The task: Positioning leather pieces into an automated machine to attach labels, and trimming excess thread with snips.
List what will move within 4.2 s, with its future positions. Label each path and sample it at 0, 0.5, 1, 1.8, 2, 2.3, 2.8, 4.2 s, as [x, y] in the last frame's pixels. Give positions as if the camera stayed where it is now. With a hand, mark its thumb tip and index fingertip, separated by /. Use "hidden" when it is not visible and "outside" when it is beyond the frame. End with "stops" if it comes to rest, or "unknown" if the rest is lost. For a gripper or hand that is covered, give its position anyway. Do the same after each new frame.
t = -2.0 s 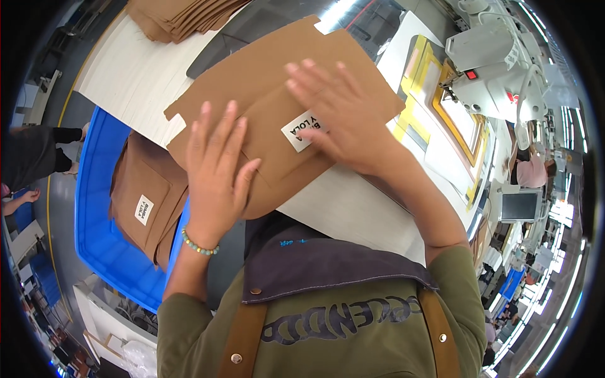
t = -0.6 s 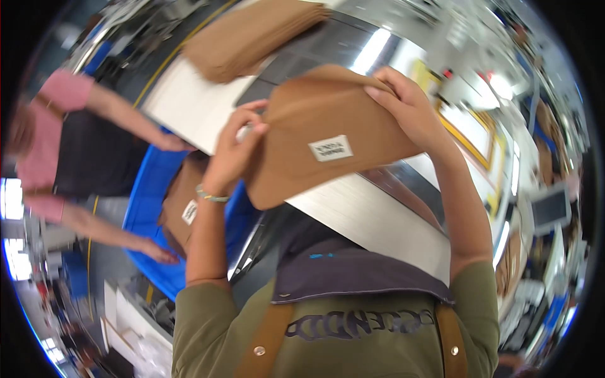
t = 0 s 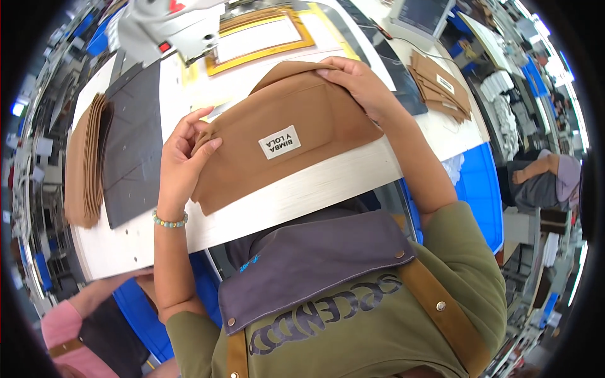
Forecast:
brown leather panel with label: [282, 130] [344, 151] [350, 150] [348, 150] [349, 139] [359, 127] stops
thread snips on a black cord: [383, 31] [383, 31] hidden hidden hidden [415, 92] [380, 104] [379, 103]
left hand: [218, 142]/[213, 111] [263, 141]/[267, 111] [278, 112]/[279, 98] [357, 116]/[351, 107] [363, 95]/[356, 91] [349, 102]/[358, 84] [339, 144]/[355, 116] [342, 145]/[357, 115]
right hand: [318, 71]/[308, 72] [387, 89]/[382, 86] [371, 29]/[371, 31] unknown

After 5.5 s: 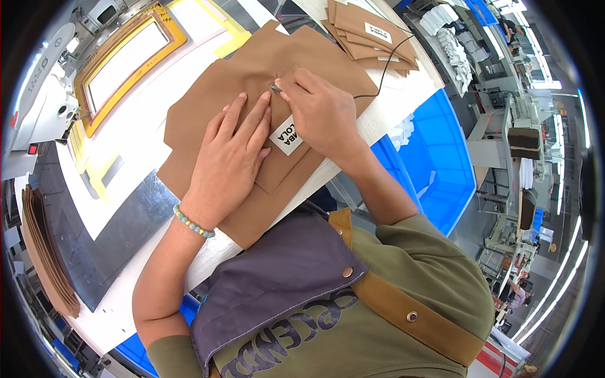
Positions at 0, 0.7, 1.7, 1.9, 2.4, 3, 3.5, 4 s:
thread snips on a black cord: [278, 90] [288, 67] [253, 123] [250, 126] [250, 124] [245, 126] [242, 123] [274, 66]
right hand: [290, 95]/[281, 87] [286, 78]/[283, 66] [257, 133]/[249, 112] [255, 135]/[247, 115] [255, 133]/[247, 114] [255, 135]/[245, 117] [256, 137]/[246, 118] [261, 74]/[262, 49]

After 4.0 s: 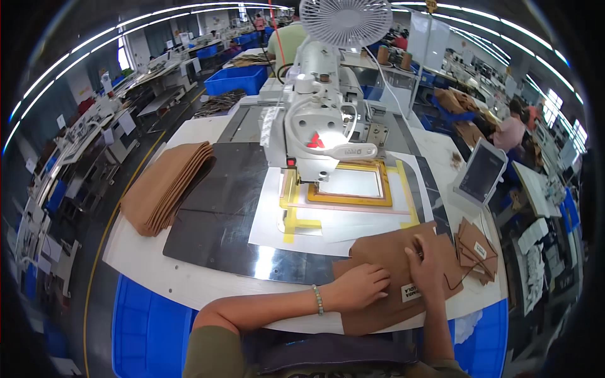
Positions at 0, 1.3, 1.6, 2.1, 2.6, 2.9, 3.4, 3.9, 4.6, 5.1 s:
brown leather panel with label: [397, 277] [412, 262] [402, 277] [404, 279] [402, 277] stops
thread snips on a black cord: [418, 249] [478, 270] [475, 286] [431, 289] [422, 285] [431, 283] [437, 274] [436, 272] [434, 268] [431, 265]
left hand: [381, 295]/[387, 279] [385, 304]/[399, 297] [371, 321]/[387, 304] [400, 284]/[413, 265] [397, 284]/[414, 260] unknown
right hand: [410, 250]/[417, 235] [468, 269]/[470, 263] [465, 282]/[472, 272] [425, 294]/[430, 278] [418, 289]/[423, 276] [425, 286]/[431, 273] [435, 279]/[438, 268] [435, 277]/[437, 265] stops

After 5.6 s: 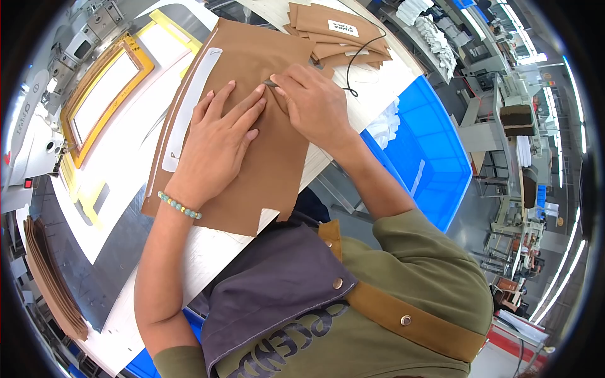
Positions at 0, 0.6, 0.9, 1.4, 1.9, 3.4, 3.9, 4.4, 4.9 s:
thread snips on a black cord: [271, 84] [277, 81] [272, 83] [308, 74] [270, 113] [262, 109] [252, 110] [277, 94] [277, 94]
left hand: [248, 130]/[259, 100] [250, 131]/[260, 101] [250, 132]/[260, 100] [231, 118]/[238, 87] [244, 137]/[242, 95] [244, 140]/[244, 97] [245, 141]/[244, 98] [249, 143]/[245, 99] unknown
right hand: [284, 91]/[277, 84] [281, 88]/[279, 77] [279, 89]/[276, 83] [299, 80]/[299, 61] [275, 124]/[269, 105] [268, 120]/[262, 102] [262, 118]/[252, 107] [278, 102]/[271, 87] [277, 103]/[269, 88]

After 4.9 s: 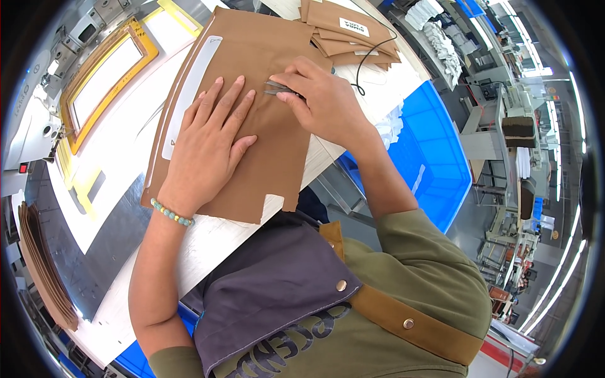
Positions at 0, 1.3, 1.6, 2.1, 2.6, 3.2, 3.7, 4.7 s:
brown leather panel with label: hidden [245, 116] [244, 116] [244, 116] [263, 84] [239, 116] stops
thread snips on a black cord: [283, 89] [288, 90] [286, 92] [284, 90] [307, 47] [304, 60] [301, 74] [280, 83]
right hand: [283, 97]/[275, 82] [283, 98]/[288, 84] [285, 99]/[288, 83] [283, 98]/[285, 84] [284, 48]/[305, 58] outside/[342, 1] [280, 84]/[290, 68] [276, 89]/[276, 74]

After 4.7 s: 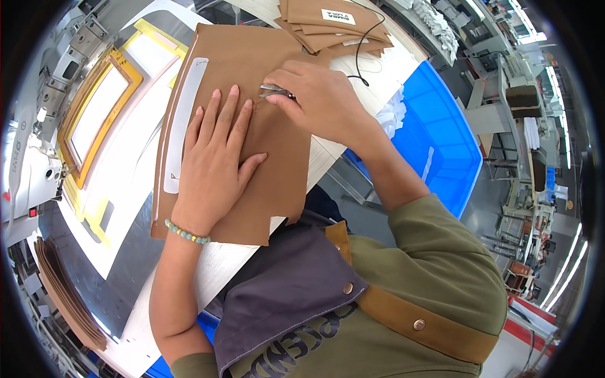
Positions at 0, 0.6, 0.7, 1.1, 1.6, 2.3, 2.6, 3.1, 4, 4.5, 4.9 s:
thread snips on a black cord: [277, 92] [277, 93] [277, 93] [270, 92] [288, 87] [297, 120] [274, 111] [276, 108] [260, 109] [272, 94] [379, 78]
right hand: [273, 99]/[272, 83] [274, 101]/[273, 86] [274, 101]/[274, 85] [261, 100]/[273, 86] [242, 109]/[267, 96] [287, 131]/[294, 114] [270, 120]/[277, 105] [271, 117]/[278, 101] [242, 118]/[260, 106] [251, 113]/[264, 103] [357, 86]/[377, 82]

